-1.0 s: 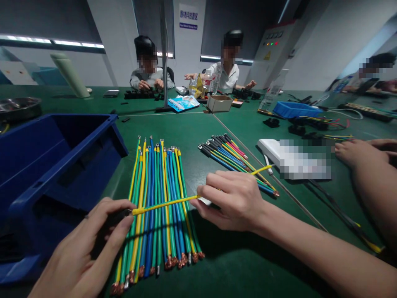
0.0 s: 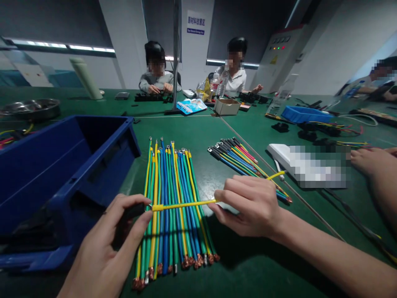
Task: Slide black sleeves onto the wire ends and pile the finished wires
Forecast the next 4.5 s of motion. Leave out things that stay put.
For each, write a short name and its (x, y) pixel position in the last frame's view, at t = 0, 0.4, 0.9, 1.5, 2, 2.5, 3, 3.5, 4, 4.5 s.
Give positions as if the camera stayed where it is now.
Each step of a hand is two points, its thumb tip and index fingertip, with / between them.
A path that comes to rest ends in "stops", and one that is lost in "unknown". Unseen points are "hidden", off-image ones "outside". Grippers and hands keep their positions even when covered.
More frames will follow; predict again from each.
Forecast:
green-yellow wire: (216, 200) (219, 204) (219, 197) (221, 197) (220, 191) (216, 202) (214, 200) (223, 191) (235, 177) (240, 186)
black sleeve: (135, 211) (149, 225) (151, 210) (160, 212) (164, 201) (162, 207) (163, 205) (173, 177) (198, 145) (204, 153)
left hand: (148, 212)/(143, 204) (160, 229)/(166, 219) (148, 216)/(153, 200) (155, 220)/(148, 188) (146, 211)/(151, 203) (150, 208)/(150, 214) (152, 207)/(151, 207) (152, 210)/(154, 199) (156, 221)/(165, 209) (153, 226)/(165, 207)
right hand: (210, 202)/(216, 203) (206, 209)/(211, 207) (209, 202)/(212, 201) (207, 203)/(211, 201) (209, 194)/(212, 194) (205, 202)/(216, 213) (205, 201)/(214, 211) (209, 189)/(210, 193) (227, 173)/(213, 159) (230, 176)/(218, 164)

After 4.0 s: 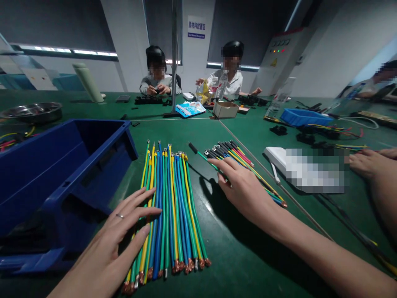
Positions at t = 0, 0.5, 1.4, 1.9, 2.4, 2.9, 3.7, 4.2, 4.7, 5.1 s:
green-yellow wire: (230, 180) (235, 189) (261, 170) (267, 175) (267, 173) (268, 170) (262, 174) stops
black sleeve: (193, 148) (200, 156) (240, 144) (245, 150) hidden hidden hidden hidden hidden hidden
left hand: (149, 223)/(159, 212) (147, 228)/(159, 210) (148, 231)/(162, 211) (149, 231)/(162, 210) (147, 232)/(163, 212) (150, 232)/(156, 197) (158, 237)/(166, 201) (161, 236)/(168, 201) (167, 292)/(181, 225) (152, 279)/(184, 242)
right hand: (221, 176)/(209, 162) (225, 179)/(213, 167) (251, 156)/(246, 150) (248, 161)/(249, 154) unknown

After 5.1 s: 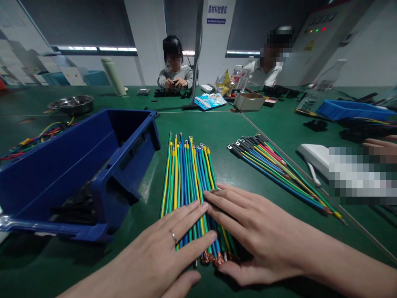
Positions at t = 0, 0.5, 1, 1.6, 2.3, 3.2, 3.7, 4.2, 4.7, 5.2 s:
yellow-green wire with ring terminal: hidden hidden hidden hidden hidden (229, 164) (248, 161) (246, 161) (262, 171) (255, 165)
left hand: (181, 265)/(213, 235) (187, 262)/(217, 228) (186, 262)/(211, 228) (190, 261)/(220, 236) (189, 255)/(221, 240) (184, 256)/(223, 238) (182, 263)/(227, 251) (148, 259)/(207, 249) unknown
right hand: (219, 264)/(205, 211) (224, 256)/(206, 210) (224, 291)/(202, 209) (230, 265)/(204, 212) (232, 263)/(210, 222) (236, 184)/(225, 154) (238, 174)/(236, 169) (241, 161)/(236, 173) (249, 160)/(239, 162) (244, 169)/(237, 166)

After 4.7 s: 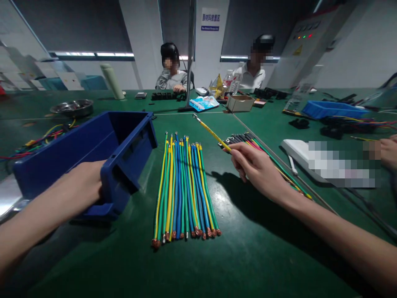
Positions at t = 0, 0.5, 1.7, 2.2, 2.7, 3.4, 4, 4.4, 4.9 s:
yellow-green wire with ring terminal: (242, 161) (236, 156) (231, 164) (234, 166) (241, 170) (236, 173) (244, 177) (236, 187) (241, 180)
black sleeve: hidden hidden (107, 172) (146, 172) (181, 172) (182, 171) (186, 175) (200, 186) (206, 178)
right hand: (231, 151)/(224, 154) (228, 160)/(222, 158) (219, 169)/(221, 167) (221, 167)/(217, 167) (223, 166)/(227, 174) (221, 171)/(238, 186) (223, 171)/(236, 188) (217, 181)/(226, 197) (221, 174)/(232, 190)

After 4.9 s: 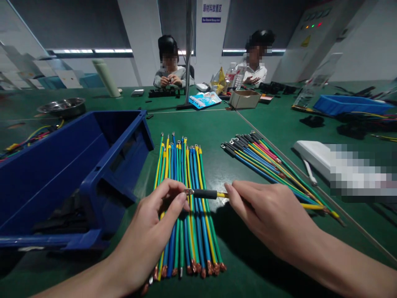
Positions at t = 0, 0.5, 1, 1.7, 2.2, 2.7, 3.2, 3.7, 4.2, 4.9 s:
yellow-green wire with ring terminal: (251, 199) (249, 200) (240, 212) (247, 214) (246, 213) (250, 219) (247, 221) (246, 221) (248, 221) (250, 203)
black sleeve: (205, 194) (197, 190) (197, 194) (203, 202) (201, 201) (202, 205) (203, 200) (203, 201) (202, 200) (202, 180)
left hand: (186, 191)/(189, 197) (183, 189)/(181, 188) (184, 189)/(189, 180) (187, 201)/(205, 192) (188, 198)/(203, 197) (188, 202)/(204, 204) (185, 199)/(197, 198) (185, 200)/(189, 213) (186, 193)/(187, 208) (180, 188)/(181, 178)
right hand: (225, 189)/(238, 209) (220, 197)/(227, 202) (218, 204)/(212, 203) (211, 211)/(212, 206) (212, 209)/(215, 209) (211, 213)/(226, 228) (212, 213)/(226, 224) (214, 215)/(229, 228) (213, 213)/(210, 197) (226, 192)/(227, 194)

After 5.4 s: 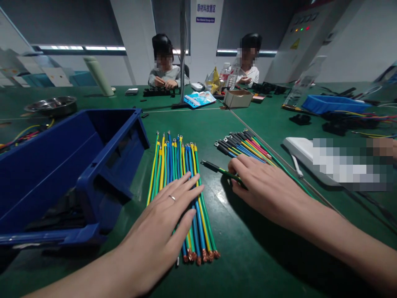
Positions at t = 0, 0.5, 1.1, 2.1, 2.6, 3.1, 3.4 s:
yellow-green wire with ring terminal: (251, 186) (256, 180) (265, 184) stops
black sleeve: (212, 166) (221, 153) stops
left hand: (191, 208)/(205, 189) (194, 211)/(208, 194) (188, 201)/(194, 178) (192, 207)/(192, 179) (190, 206)/(194, 180) (191, 205)/(193, 178) (188, 204)/(191, 178)
right hand: (234, 180)/(233, 178) (244, 168)/(236, 168) (213, 192)/(208, 171) (206, 275)/(187, 187) (203, 268)/(189, 188) (197, 271)/(187, 187) (199, 262)/(188, 200)

